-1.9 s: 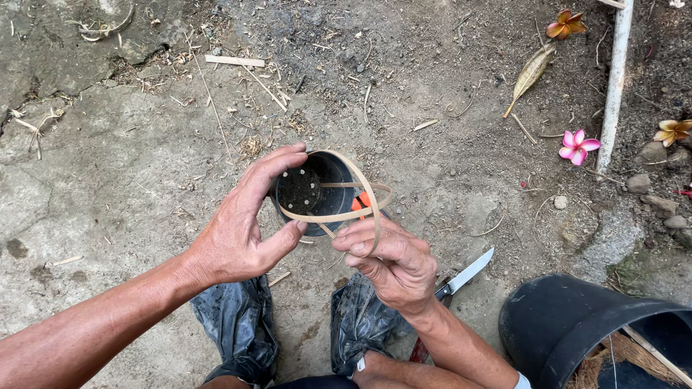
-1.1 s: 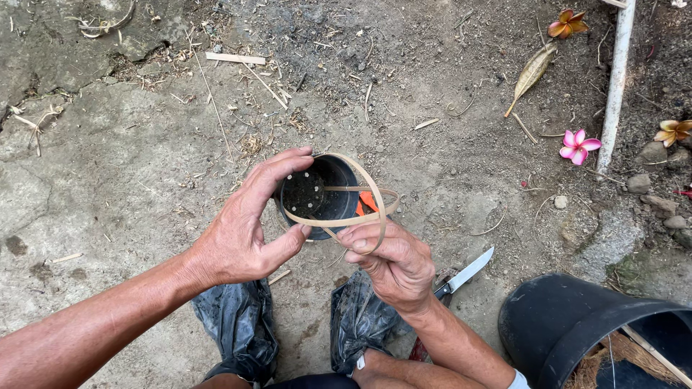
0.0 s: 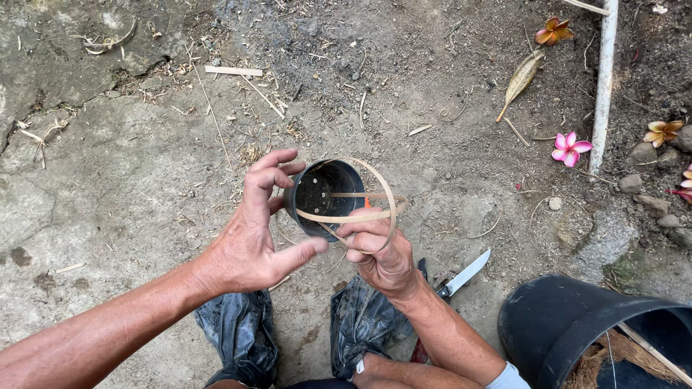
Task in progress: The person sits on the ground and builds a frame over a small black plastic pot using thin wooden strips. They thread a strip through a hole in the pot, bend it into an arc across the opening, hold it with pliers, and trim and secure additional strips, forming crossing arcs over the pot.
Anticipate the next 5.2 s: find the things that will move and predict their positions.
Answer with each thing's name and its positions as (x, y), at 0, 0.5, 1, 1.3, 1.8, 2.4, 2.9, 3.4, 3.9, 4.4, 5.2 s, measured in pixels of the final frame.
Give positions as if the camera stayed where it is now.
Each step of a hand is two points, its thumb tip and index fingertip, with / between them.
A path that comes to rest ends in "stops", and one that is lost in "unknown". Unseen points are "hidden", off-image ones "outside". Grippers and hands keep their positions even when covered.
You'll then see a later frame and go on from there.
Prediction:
small black plastic pot with arched wooden strips: (325, 200) (331, 191) (314, 196) (309, 194) (305, 190) (299, 188) (299, 192) (286, 183) (281, 167) (276, 152) (275, 140)
orange-handled pliers: (368, 203) (368, 203) (368, 203) (368, 203) (368, 203) (368, 203) (368, 203) (358, 210) (356, 206) (337, 226) (332, 224)
left hand: (320, 244)/(295, 179) (317, 236)/(299, 210) (316, 241)/(321, 204) (318, 237)/(316, 204) (317, 232)/(317, 205) (314, 225)/(311, 215) (308, 228)/(312, 218) (301, 214)/(300, 208) (299, 200)/(299, 191) (298, 190)/(297, 179) (281, 187)/(287, 173)
right hand: (341, 253)/(351, 241) (343, 247)/(353, 235) (324, 243)/(333, 229) (324, 236)/(328, 220) (335, 220)/(336, 206) (323, 228)/(323, 216) (323, 236)/(320, 223) (359, 215)/(368, 197) (362, 226)/(364, 205) (343, 244)/(341, 231) (356, 245)/(354, 206)

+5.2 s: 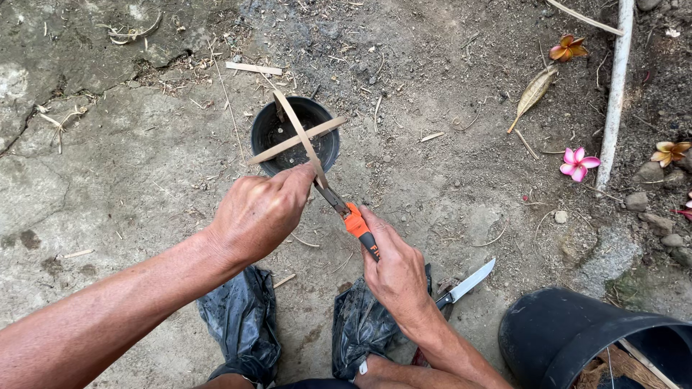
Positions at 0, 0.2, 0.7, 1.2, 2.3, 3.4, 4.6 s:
orange-handled pliers: (354, 220) (353, 219) (356, 220) (352, 219) (351, 216) (343, 222) (341, 233)
left hand: (298, 184)/(304, 171) (300, 183)/(302, 175) (305, 184)/(301, 168) (306, 188)/(305, 163) (305, 195)/(310, 158) (298, 191)/(303, 161) (302, 194)/(306, 178)
right hand: (366, 246)/(366, 207) (367, 245)/(367, 204) (366, 247)/(367, 206) (365, 246)/(365, 202) (361, 244)/(365, 201) (338, 240)/(351, 221) (334, 249)/(344, 237)

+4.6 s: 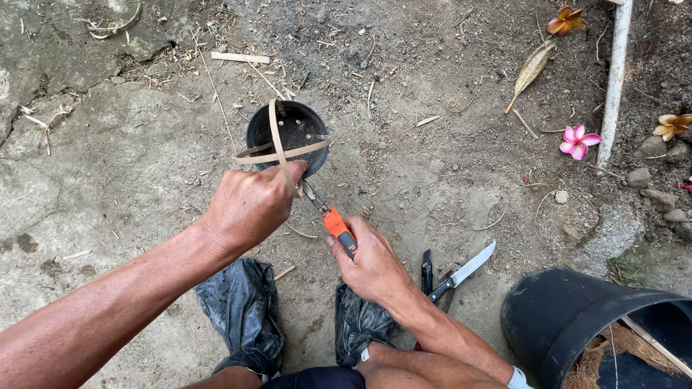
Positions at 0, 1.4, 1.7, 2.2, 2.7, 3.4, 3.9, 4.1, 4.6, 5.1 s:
small black plastic pot with arched wooden strips: (288, 138) (276, 136) (286, 156) (305, 178) (307, 176) (293, 151) (285, 133) (289, 132) (286, 126) (290, 131)
orange-handled pliers: (334, 223) (340, 218) (369, 210) (339, 233) (345, 235) (368, 214) (355, 210) (351, 208) (345, 206) (337, 220)
left hand: (293, 185)/(296, 169) (288, 177)/(295, 170) (296, 190)/(304, 183) (312, 214)/(318, 210) (313, 217)/(323, 207) (307, 194)/(314, 182) (303, 181)/(306, 171) (301, 184)/(308, 172) (303, 167)/(290, 180) (301, 178)/(303, 167)
right hand: (329, 239)/(339, 227) (339, 239)/(342, 209) (346, 215)/(357, 199) (319, 227)/(329, 210) (317, 217)/(333, 209) (349, 221)/(360, 201) (360, 226)/(364, 189) (355, 224)/(360, 190) (347, 225)/(355, 193) (326, 235)/(336, 229)

